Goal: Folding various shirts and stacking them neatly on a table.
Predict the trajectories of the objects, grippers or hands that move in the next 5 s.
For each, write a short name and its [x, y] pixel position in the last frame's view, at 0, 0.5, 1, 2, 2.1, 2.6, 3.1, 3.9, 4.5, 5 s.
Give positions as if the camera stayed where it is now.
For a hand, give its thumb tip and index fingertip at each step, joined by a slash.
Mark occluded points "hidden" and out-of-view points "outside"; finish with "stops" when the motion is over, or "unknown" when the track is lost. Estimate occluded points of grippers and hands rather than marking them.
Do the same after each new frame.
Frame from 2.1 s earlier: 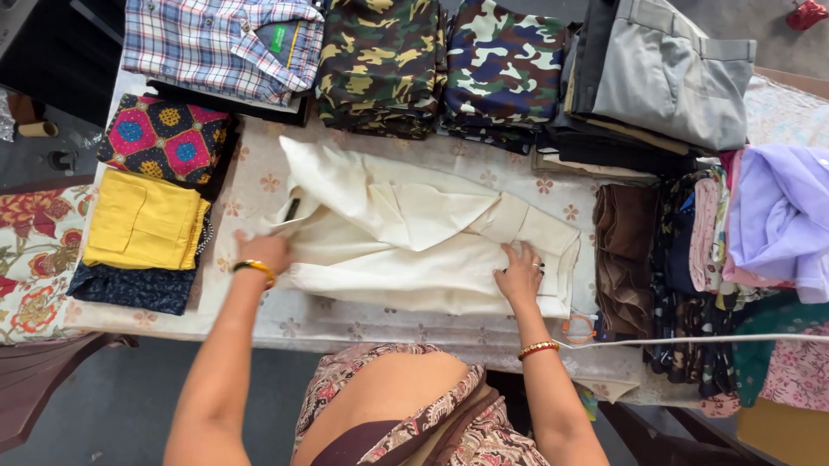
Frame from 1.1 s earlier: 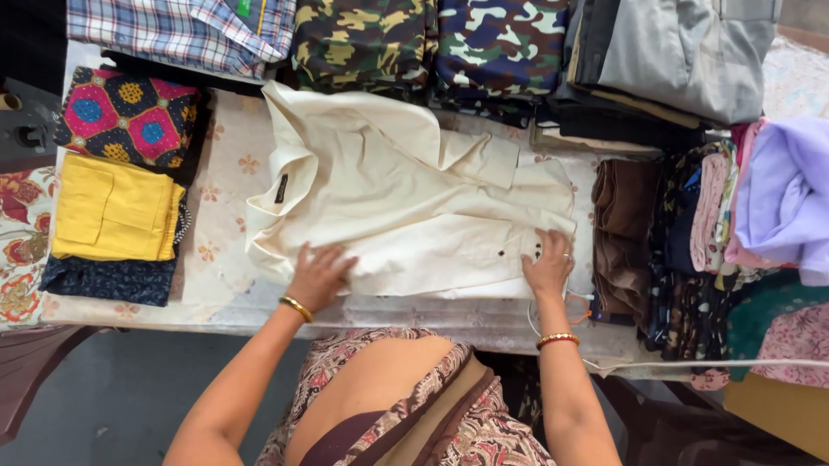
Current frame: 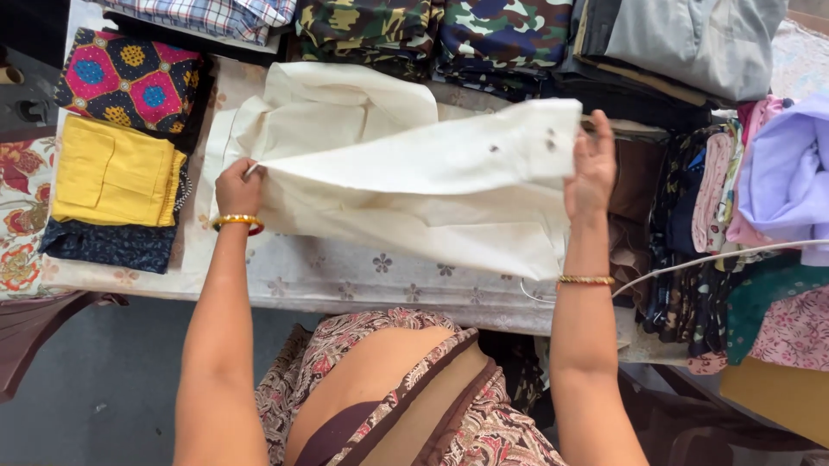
cream white long-sleeved shirt: [395, 181] [394, 177] [389, 180] [392, 183] [391, 185] [391, 186] [387, 201] [403, 204] [404, 194] [397, 193]
left hand: [267, 174]/[264, 170] [263, 208]/[259, 201] [259, 231]/[238, 201] [285, 209]/[271, 171] [294, 197]/[284, 163] [254, 229]/[259, 206] [349, 208]/[339, 168] [313, 126]/[306, 106] [323, 104]/[310, 98] [300, 85]/[302, 89]
right hand: [569, 143]/[582, 120] [532, 245]/[539, 239] [538, 256]/[547, 250] [528, 244]/[545, 233] [525, 238]/[541, 229] [542, 257]/[545, 249] [520, 197]/[525, 181] [524, 146]/[524, 142] [540, 132]/[558, 108] [534, 160]/[546, 150]

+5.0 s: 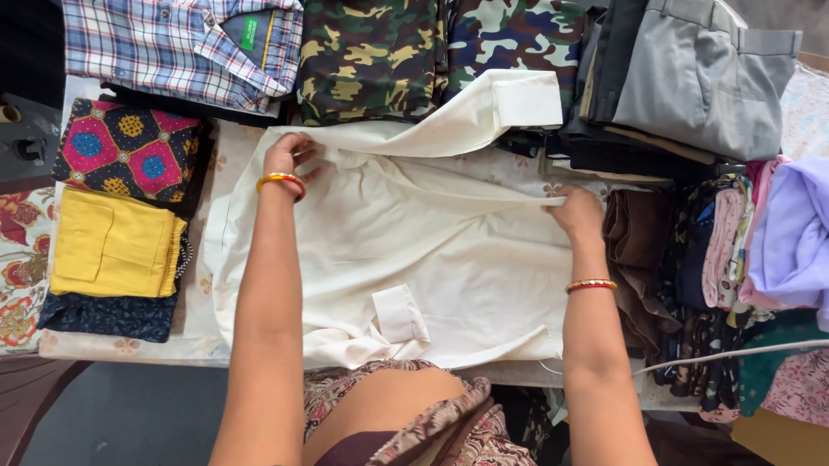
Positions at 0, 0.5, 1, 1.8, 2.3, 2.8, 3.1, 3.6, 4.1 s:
cream white long-sleeved shirt: [402, 243] [408, 245] [408, 236] [389, 263] [395, 265] [395, 253] [399, 253] [379, 275] [387, 273]
left hand: [300, 137]/[303, 138] [310, 138]/[277, 131] [284, 120]/[274, 120] [258, 224]/[253, 225] [270, 176]/[274, 152] [285, 168]/[280, 146] [296, 180]/[292, 167] [300, 196]/[299, 180] [297, 255]/[308, 199]
right hand: [543, 208]/[556, 197] [574, 187]/[581, 186] [570, 182]/[585, 184] [558, 266]/[551, 258] [566, 230]/[565, 208] [522, 208]/[530, 189] [478, 161]/[501, 149] [583, 265]/[593, 258] [567, 292]/[574, 273]

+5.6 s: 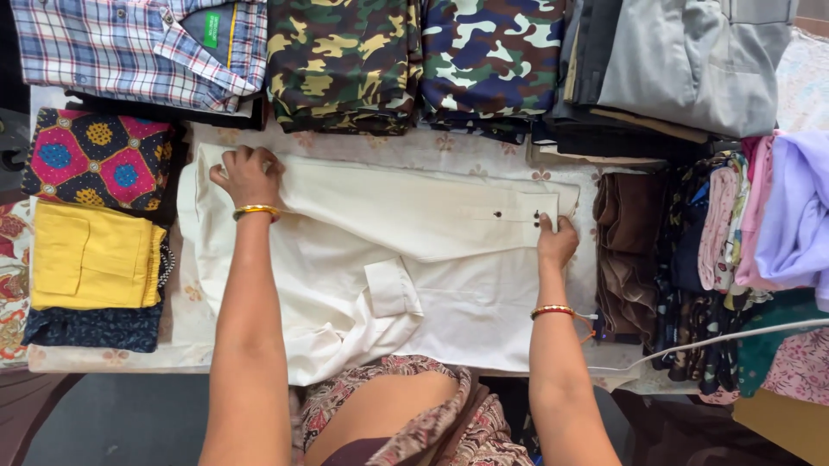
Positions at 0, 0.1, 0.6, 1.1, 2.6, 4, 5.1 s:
cream white long-sleeved shirt: [382, 259] [383, 257] [390, 250] [391, 237] [381, 243] [392, 238] [390, 225]
left hand: [285, 166]/[275, 160] [303, 167]/[289, 150] [351, 192]/[336, 159] [313, 171]/[289, 142] [348, 299]/[343, 277] [344, 202]/[340, 165] [282, 239]/[271, 224]
right hand: [542, 213]/[552, 217] [535, 214]/[550, 211] [489, 208]/[511, 182] [498, 204]/[524, 179] [504, 331]/[506, 328] [528, 269]/[534, 261] [546, 257]/[555, 259]

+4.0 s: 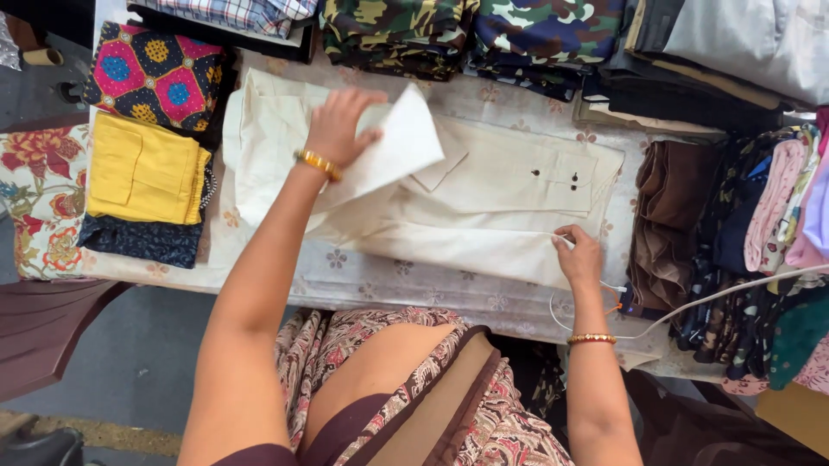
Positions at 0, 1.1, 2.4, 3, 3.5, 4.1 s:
cream white long-sleeved shirt: [421, 188] [419, 176] [409, 169] [417, 170] [402, 168] [406, 167]
left hand: [379, 141]/[380, 102] [312, 176]/[304, 159] [286, 196]/[274, 184] [284, 195]/[277, 189] [281, 201]/[269, 189] [287, 196]/[274, 181]
right hand: [553, 237]/[560, 230] [574, 227]/[582, 231] [439, 165]/[442, 147] [449, 157]/[473, 126] [548, 240]/[544, 233] [499, 218]/[488, 192]

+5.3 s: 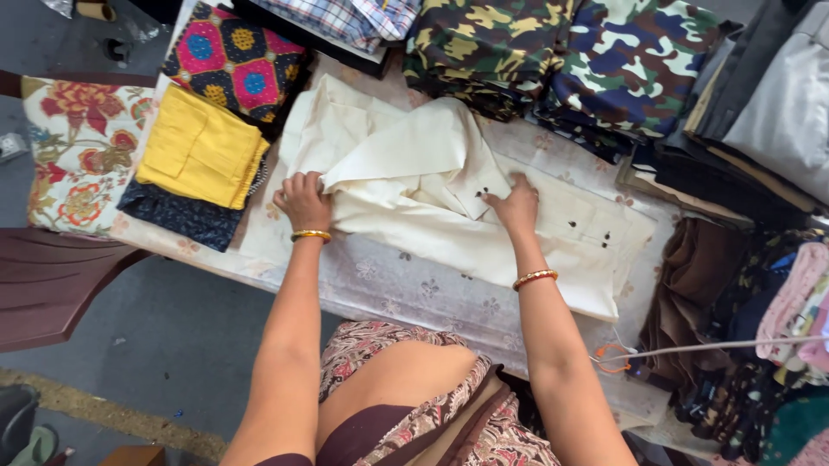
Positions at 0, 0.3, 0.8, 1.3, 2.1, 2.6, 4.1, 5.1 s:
cream white long-sleeved shirt: [460, 194] [463, 194] [462, 205] [452, 207] [467, 205] [466, 201] [480, 203] [457, 203]
left hand: [325, 188]/[321, 177] [322, 182]/[321, 178] [333, 191]/[331, 177] [316, 190]/[328, 183] [366, 192]/[358, 174] [380, 199]/[381, 171] [483, 236]/[493, 203] [386, 179]/[378, 145]
right hand: [487, 195]/[512, 171] [578, 163]/[593, 167] [584, 272]/[611, 257] [581, 291]/[617, 271] [583, 275]/[598, 265] [574, 258]/[597, 241] [494, 237]/[514, 209] [555, 251]/[578, 232]

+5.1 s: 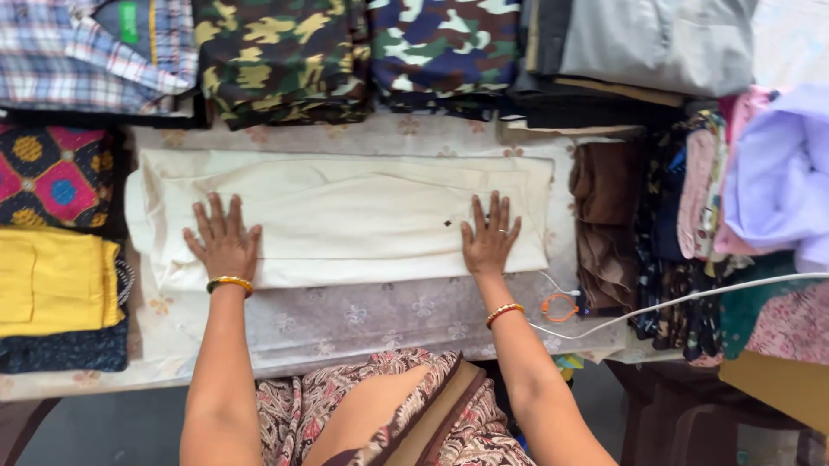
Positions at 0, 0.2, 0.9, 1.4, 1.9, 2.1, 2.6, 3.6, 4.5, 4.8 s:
cream white long-sleeved shirt: [343, 220] [342, 225] [350, 226] [306, 222] [313, 224] [316, 221] [315, 221] [362, 235] stops
left hand: [259, 227]/[235, 197] [303, 230]/[289, 206] [450, 215]/[454, 201] [386, 218]/[399, 209] [389, 222]/[391, 211] [385, 226]/[378, 205] [417, 247]/[426, 221] [434, 241]/[437, 223] [293, 242]/[282, 231] [304, 272]/[254, 260]
right hand: [463, 224]/[476, 197] [478, 228]/[502, 201] [493, 226]/[508, 211] [397, 281]/[399, 219] [423, 257]/[419, 232] [416, 243]/[420, 235] [421, 233]/[427, 222] [442, 260]/[455, 231] [348, 261]/[349, 221] [333, 227]/[334, 197]

